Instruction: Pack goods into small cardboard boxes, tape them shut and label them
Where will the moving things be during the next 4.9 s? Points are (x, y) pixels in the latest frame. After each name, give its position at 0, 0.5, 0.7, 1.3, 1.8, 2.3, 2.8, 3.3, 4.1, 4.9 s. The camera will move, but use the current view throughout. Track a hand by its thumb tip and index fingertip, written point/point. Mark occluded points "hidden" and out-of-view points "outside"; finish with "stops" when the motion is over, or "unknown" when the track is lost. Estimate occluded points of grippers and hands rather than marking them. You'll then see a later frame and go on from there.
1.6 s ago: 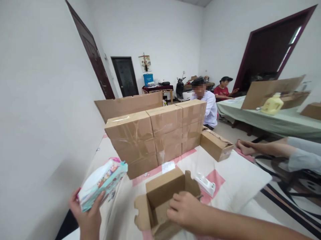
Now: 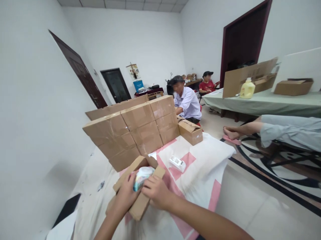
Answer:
white, teal and pink soft pack: (143, 177) (138, 187) (138, 187) (138, 187) hidden hidden hidden hidden hidden hidden
left hand: (137, 187)/(140, 172) (129, 195)/(130, 196) (103, 211)/(101, 203) (119, 194)/(108, 181) (125, 191)/(126, 181) (142, 193)/(141, 178) stops
right hand: (147, 195)/(145, 194) (151, 192)/(149, 185) (159, 173)/(161, 156) (155, 173)/(152, 158) (156, 172)/(150, 169) (192, 159)/(189, 155) (185, 163)/(183, 159) (183, 166)/(181, 162) (176, 158)/(178, 160) (176, 159)/(178, 159)

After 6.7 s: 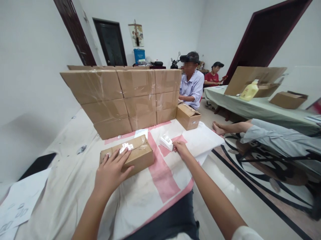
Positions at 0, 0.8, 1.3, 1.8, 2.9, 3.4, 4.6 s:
small cardboard box: (127, 157) (128, 158) (129, 159) (129, 159) (129, 161) (123, 163) (125, 160)
strip of clear tape: hidden hidden (171, 142) (172, 143) (159, 153) (140, 168) (123, 151)
left hand: (129, 164)/(129, 150) (129, 163)/(129, 150) (129, 163)/(129, 150) (129, 163)/(129, 150) (132, 164)/(133, 155) (137, 170)/(138, 170) (114, 157)/(111, 160)
right hand: (171, 141)/(171, 142) (171, 141)/(170, 141) (171, 141)/(170, 141) (171, 141)/(170, 141) (161, 153)/(159, 153) (143, 172)/(136, 173) (134, 152)/(132, 145)

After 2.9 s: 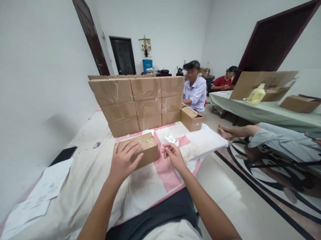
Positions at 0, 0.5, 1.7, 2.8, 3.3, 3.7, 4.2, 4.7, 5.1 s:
small cardboard box: (138, 151) (134, 149) (135, 150) (133, 150) (124, 153) (124, 153) (123, 149) stops
white label sheet: (148, 132) (148, 132) (148, 132) (148, 132) (147, 133) (146, 134) (122, 127) (100, 147) (97, 160)
strip of clear tape: (164, 147) (147, 155) (133, 144) (133, 144) (122, 145) stops
left hand: (141, 153)/(141, 147) (145, 156)/(146, 156) (126, 147)/(123, 150) (126, 146)/(124, 143) (115, 149)/(112, 147) (115, 149)/(111, 147) (117, 128)/(113, 123) (89, 147)/(88, 146) (86, 157)/(88, 155)
right hand: (165, 146)/(163, 147) (150, 158)/(144, 159) (142, 145)/(140, 141) (140, 146)/(139, 140) unknown

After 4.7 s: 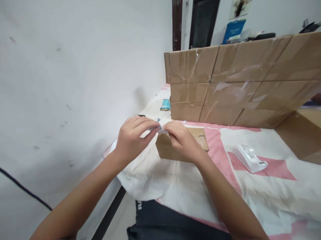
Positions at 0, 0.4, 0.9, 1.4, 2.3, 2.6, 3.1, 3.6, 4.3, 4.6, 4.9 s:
small cardboard box: (183, 143) (183, 143) (183, 143) (183, 143) (183, 143) (183, 143) (183, 143) (183, 143) (183, 143) (190, 144) (178, 143)
white label sheet: (162, 127) (157, 139) (154, 143) (154, 143) (157, 149) (171, 149) (214, 131) (209, 128) (213, 130) stops
small paper label: hidden hidden hidden hidden hidden (152, 139) (157, 136) (155, 128) (204, 154) (218, 150) (210, 150)
left hand: (158, 129)/(158, 128) (153, 138)/(156, 137) (150, 141)/(154, 140) (150, 144)/(153, 141) (152, 146)/(156, 146) (147, 138)/(150, 137) (156, 135)/(156, 133) (157, 129)/(156, 126) (201, 155)/(201, 148) (190, 139)/(186, 130) (174, 131)/(172, 127)
right hand: (171, 132)/(163, 137) (160, 140)/(155, 146) (161, 145)/(154, 149) (160, 147)/(152, 146) (162, 151)/(155, 153) (182, 142)/(176, 140) (217, 133)/(219, 128) (207, 127)/(207, 127) (208, 159)/(204, 158) (222, 151)/(220, 152) (213, 150)/(208, 148)

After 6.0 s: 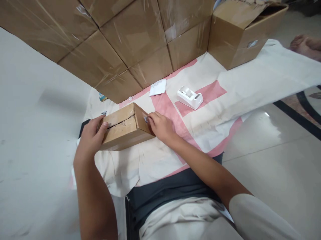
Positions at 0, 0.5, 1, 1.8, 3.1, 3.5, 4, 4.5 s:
small cardboard box: (126, 127) (126, 127) (126, 128) (124, 131) (283, 61) (248, 41) (252, 38) (252, 38)
small cardboard box: hidden hidden hidden hidden hidden hidden (94, 79) (102, 76)
blue snack packet: (102, 97) (102, 97) (102, 97) (102, 97) (102, 97) (102, 97) (102, 97) (101, 89)
left hand: (107, 123)/(107, 117) (107, 122)/(106, 116) (110, 122)/(109, 116) (108, 124)/(112, 118) (124, 132)/(132, 129) (123, 131)/(132, 129) (97, 101)/(98, 100) (99, 92)/(104, 93)
right hand: (150, 117)/(147, 118) (150, 121)/(145, 121) (149, 122)/(144, 123) (141, 141)/(141, 105) (278, 84)/outside (245, 64)/(309, 27) (108, 95)/(105, 92) (90, 81)/(94, 75)

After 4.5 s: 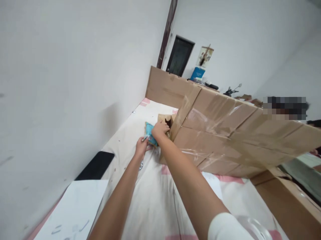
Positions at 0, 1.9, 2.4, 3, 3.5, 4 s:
small cardboard box: (165, 131) (263, 236) outside (237, 239) outside (244, 239)
blue snack packet: (150, 134) (217, 202) (230, 238) outside outside hidden
left hand: (149, 137)/(149, 139) (216, 233)/(208, 208) outside (215, 239)/(209, 238) (211, 213)/(213, 195) outside/(228, 235)
right hand: (153, 126)/(158, 123) outside outside outside outside/(269, 217) outside/(287, 238)

